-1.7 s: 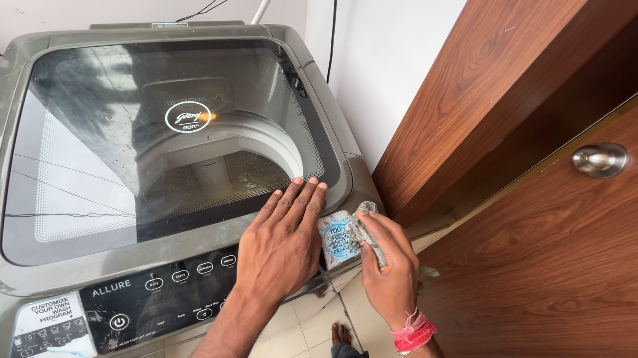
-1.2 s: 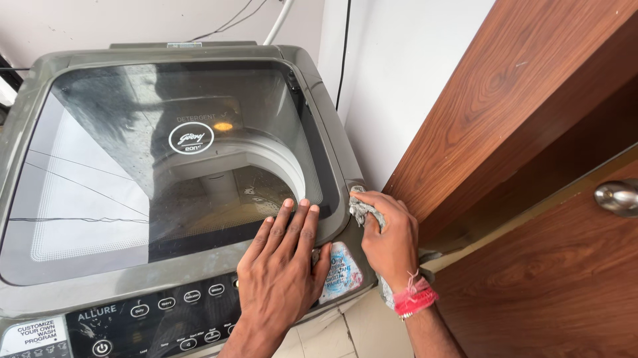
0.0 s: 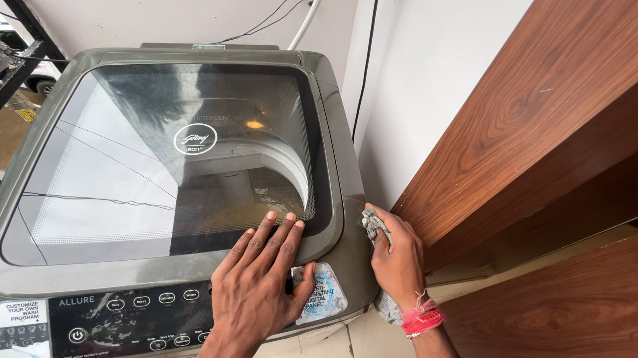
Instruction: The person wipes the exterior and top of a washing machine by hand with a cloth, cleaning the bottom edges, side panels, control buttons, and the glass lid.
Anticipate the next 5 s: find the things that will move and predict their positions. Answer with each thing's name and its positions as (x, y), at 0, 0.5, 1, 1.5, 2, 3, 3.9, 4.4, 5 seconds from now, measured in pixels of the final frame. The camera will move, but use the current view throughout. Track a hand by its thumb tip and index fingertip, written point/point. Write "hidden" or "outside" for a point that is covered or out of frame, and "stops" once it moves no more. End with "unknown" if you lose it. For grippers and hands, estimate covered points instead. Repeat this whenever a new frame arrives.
grey cleaning cloth: (375, 228) (355, 210) (370, 252) (361, 213) (338, 269) (262, 300) (190, 323) (231, 312) (285, 311)
left hand: (308, 263)/(297, 223) (309, 262)/(296, 223) (309, 265)/(298, 227) (305, 264)/(291, 225) (289, 269)/(285, 224) (153, 311)/(156, 264) (137, 316)/(150, 271) stops
right hand: (379, 232)/(370, 204) (363, 218)/(353, 192) (376, 260)/(371, 231) (363, 219)/(366, 200) (338, 280)/(348, 253) (262, 308)/(271, 285) (194, 321)/(195, 298) (230, 316)/(235, 293) (278, 318)/(286, 299)

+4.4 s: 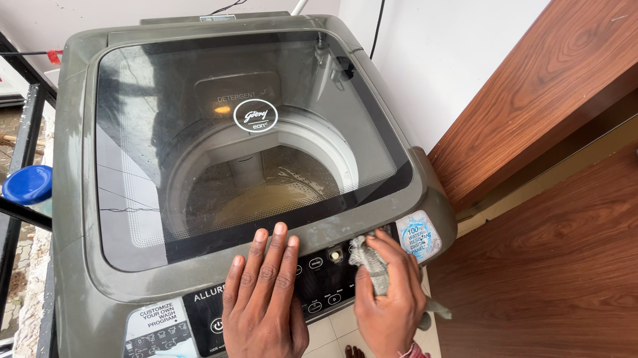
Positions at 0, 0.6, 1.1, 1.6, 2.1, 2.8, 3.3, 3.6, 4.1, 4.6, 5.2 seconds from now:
grey cleaning cloth: (371, 262) (418, 251) (323, 289) (381, 268) (357, 267) (232, 309) (226, 307) (141, 333) (148, 325) (163, 348) (200, 318)
left hand: (279, 285)/(290, 241) (278, 285)/(290, 241) (279, 283)/(289, 241) (280, 281)/(289, 238) (214, 306)/(214, 254) (139, 331)/(137, 271) (127, 334)/(122, 275) (101, 337)/(101, 282) (66, 354)/(100, 284) (63, 351)/(98, 289) (161, 334)/(154, 289)
right hand: (365, 267)/(375, 242) (408, 260)/(420, 239) (315, 307)/(318, 281) (373, 278)/(383, 254) (349, 276)/(355, 245) (238, 317)/(236, 285) (225, 310)/(227, 281) (152, 343)/(142, 312) (155, 336)/(149, 304) outside (217, 347)/(188, 327)

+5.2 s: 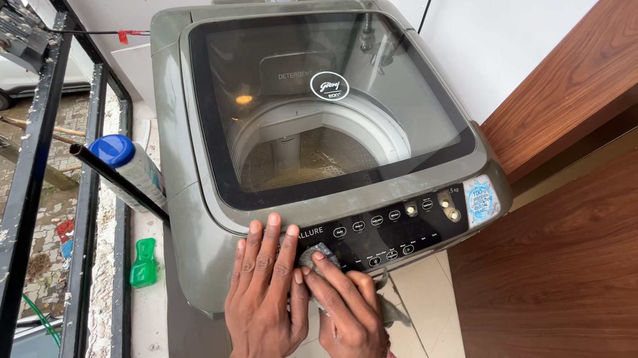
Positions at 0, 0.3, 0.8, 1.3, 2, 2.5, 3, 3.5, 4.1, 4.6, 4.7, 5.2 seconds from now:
grey cleaning cloth: (316, 261) (374, 252) (353, 257) (386, 243) (413, 229) (351, 244) (441, 213) (383, 234) (390, 232) (474, 200) (495, 191) (478, 204)
left hand: (294, 269)/(290, 228) (285, 267)/(291, 227) (309, 276)/(314, 229) (314, 273)/(321, 226) (311, 272)/(320, 224) (320, 269)/(321, 227) (317, 267)/(318, 224) (323, 269)/(324, 227) (341, 263)/(334, 224) (372, 238)/(366, 201) (373, 237)/(367, 201) (379, 235)/(372, 200)
right hand: (329, 287)/(311, 266) (387, 267)/(376, 241) (368, 274)/(351, 251) (401, 270)/(392, 233) (422, 250)/(417, 215) (371, 259)/(353, 231) (442, 227)/(444, 197) (400, 249)/(386, 216) (410, 248)/(396, 219) (481, 211)/(480, 182) (495, 204)/(497, 175) (477, 213)/(487, 184)

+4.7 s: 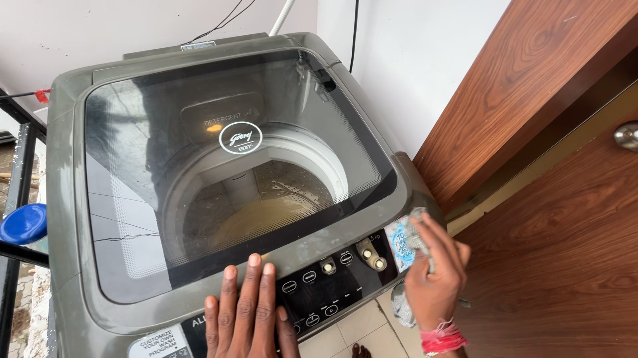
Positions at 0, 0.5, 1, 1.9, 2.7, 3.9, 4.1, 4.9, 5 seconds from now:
grey cleaning cloth: (417, 237) (396, 255) (384, 272) (339, 299) (349, 224) (337, 239) (392, 193) (397, 165) (374, 166)
left hand: (276, 309)/(266, 270) (278, 310)/(268, 271) (273, 315)/(261, 269) (274, 329)/(265, 279) (225, 324)/(217, 279) (315, 252)/(286, 207) (319, 247)/(289, 202) (325, 234)/(285, 189) (335, 224)/(291, 179)
right hand: (419, 250)/(415, 220) (398, 263)/(402, 233) (384, 278)/(391, 249) (339, 323)/(338, 286) (351, 227)/(347, 209) (335, 235)/(328, 214) (383, 183)/(393, 164) (392, 162)/(386, 141) (377, 171)/(365, 149)

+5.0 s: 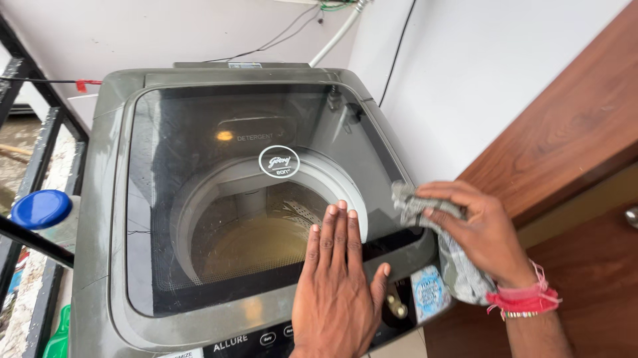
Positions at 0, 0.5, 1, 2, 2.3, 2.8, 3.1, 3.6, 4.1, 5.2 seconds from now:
grey cleaning cloth: (424, 211) (401, 235) (376, 165) (357, 146) (343, 225) (343, 170) (344, 148) (338, 204) (342, 158) (346, 207)
left hand: (387, 266)/(347, 213) (417, 240)/(370, 191) (413, 235)/(368, 188) (415, 238)/(373, 193) (403, 226)/(387, 190) (418, 233)/(381, 192) (417, 233)/(376, 192) (420, 231)/(372, 188) (335, 192)/(281, 161) (302, 189)/(270, 165)
right hand: (426, 216)/(417, 193) (420, 241)/(393, 223) (398, 175)/(379, 155) (369, 154)/(358, 136) (385, 223)/(368, 213) (363, 179)/(346, 159) (355, 160)/(343, 141) (375, 202)/(365, 197) (360, 167)/(341, 145) (372, 212)/(347, 198)

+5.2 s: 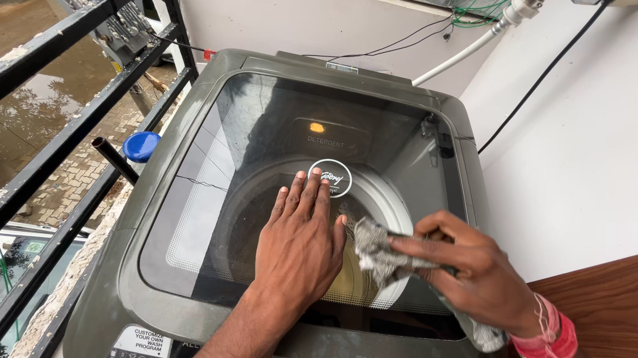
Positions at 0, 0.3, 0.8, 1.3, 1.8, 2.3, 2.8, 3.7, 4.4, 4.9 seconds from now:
grey cleaning cloth: (384, 255) (367, 292) (371, 230) (366, 225) (370, 274) (374, 211) (388, 157) (387, 134) (383, 156) (396, 111)
left hand: (340, 219)/(318, 179) (346, 185)/(329, 150) (355, 163)/(339, 135) (362, 165)/(346, 137) (363, 166)/(347, 138) (361, 171)/(345, 144) (362, 173)/(346, 142) (371, 178)/(352, 146) (373, 181)/(350, 144) (376, 177)/(352, 137)
right hand: (414, 271)/(387, 246) (401, 301)/(363, 280) (398, 252)/(373, 221) (386, 235)/(363, 209) (403, 292)/(369, 260) (390, 225)/(370, 197) (397, 171)/(390, 146) (396, 144)/(390, 123) (398, 170)/(388, 146) (404, 120)/(403, 99)

